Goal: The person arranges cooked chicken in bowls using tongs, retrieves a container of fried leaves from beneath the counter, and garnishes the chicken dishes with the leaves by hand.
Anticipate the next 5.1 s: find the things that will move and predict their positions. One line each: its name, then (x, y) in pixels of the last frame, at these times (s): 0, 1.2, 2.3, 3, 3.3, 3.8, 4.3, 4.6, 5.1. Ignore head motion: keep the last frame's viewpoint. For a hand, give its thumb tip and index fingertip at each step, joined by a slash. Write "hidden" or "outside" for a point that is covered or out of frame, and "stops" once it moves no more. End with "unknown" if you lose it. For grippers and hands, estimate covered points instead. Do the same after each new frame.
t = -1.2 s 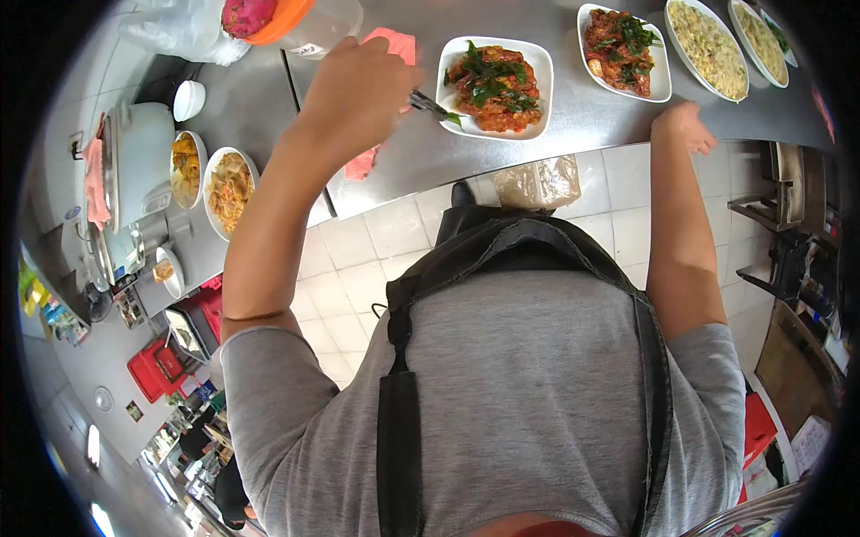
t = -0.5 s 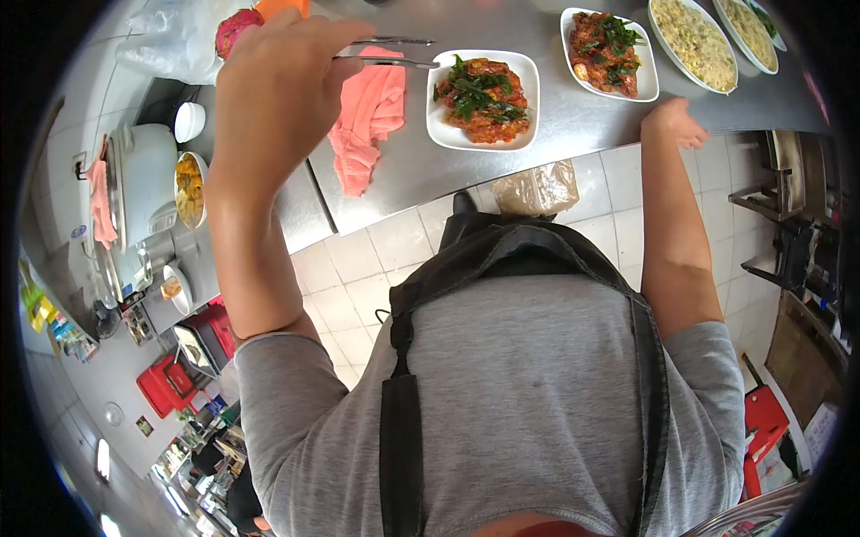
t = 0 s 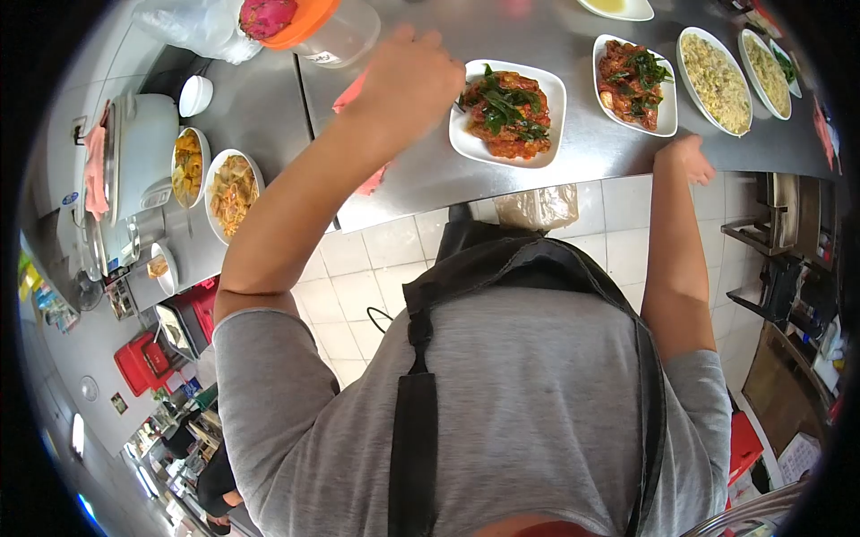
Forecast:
metal tongs: hidden (467, 40) (493, 63) outside outside outside stops
pink cloth: (364, 132) (364, 132) (364, 132) (364, 132) (375, 135) (391, 141) (262, 228) (315, 210) (233, 246)
left hand: (423, 90)/(432, 79) (434, 45)/(454, 25) (450, 69)/(474, 52) outside outside (408, 203)/(400, 178) (216, 241)/(221, 205) (257, 193)/(273, 163) (255, 232)/(260, 190)
right hand: (692, 141)/(705, 172) (696, 142)/(707, 174) (695, 142)/(710, 174) (696, 139)/(712, 175) (697, 138)/(711, 173) (702, 144)/(711, 169) (571, 256)/(567, 251) (565, 171)/(561, 156) (585, 180)/(581, 164)

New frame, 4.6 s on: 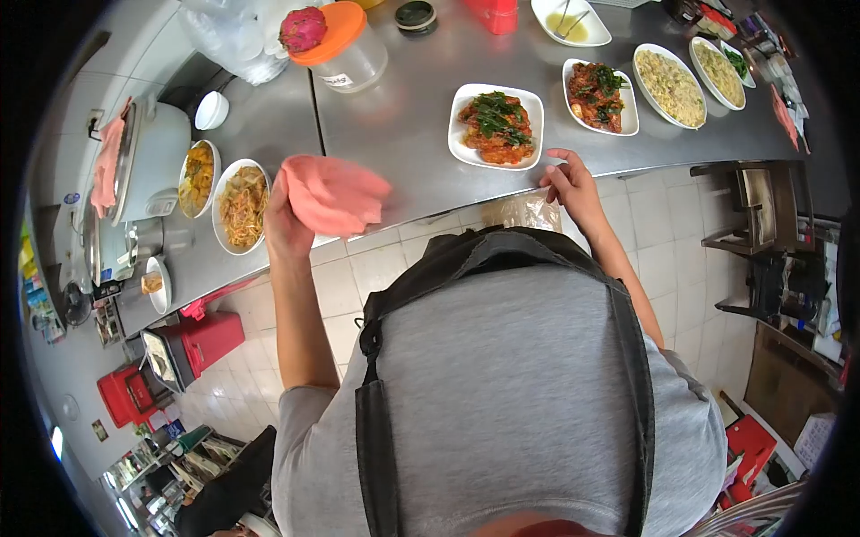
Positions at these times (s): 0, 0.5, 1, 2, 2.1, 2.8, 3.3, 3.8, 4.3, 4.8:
pink cloth: (333, 195) (258, 209) (387, 182) (420, 135) (418, 134) (436, 163) (420, 159) (414, 162) (432, 177) (411, 204)
white square bowl of chicken with fried leaves: (496, 128) (496, 128) (496, 128) (496, 127) (497, 128) (495, 130) (496, 130) (496, 129) (489, 145) (472, 158)
left hand: (280, 178)/(297, 156) (280, 200)/(287, 169) (415, 176)/(415, 153) (449, 111)/(447, 102) (447, 115)/(449, 105) (448, 123)/(451, 107) (449, 120)/(451, 112) (445, 152)/(438, 142) (454, 114)/(459, 104) (485, 141)/(495, 130)
right hand: (547, 167)/(543, 157) (565, 177)/(560, 165) (536, 155)/(535, 140) (538, 155)/(537, 138) (538, 155)/(536, 138) (535, 160)/(537, 141) (537, 160)/(536, 141) (534, 160)/(536, 136) (526, 180)/(539, 145) (523, 188)/(524, 150)

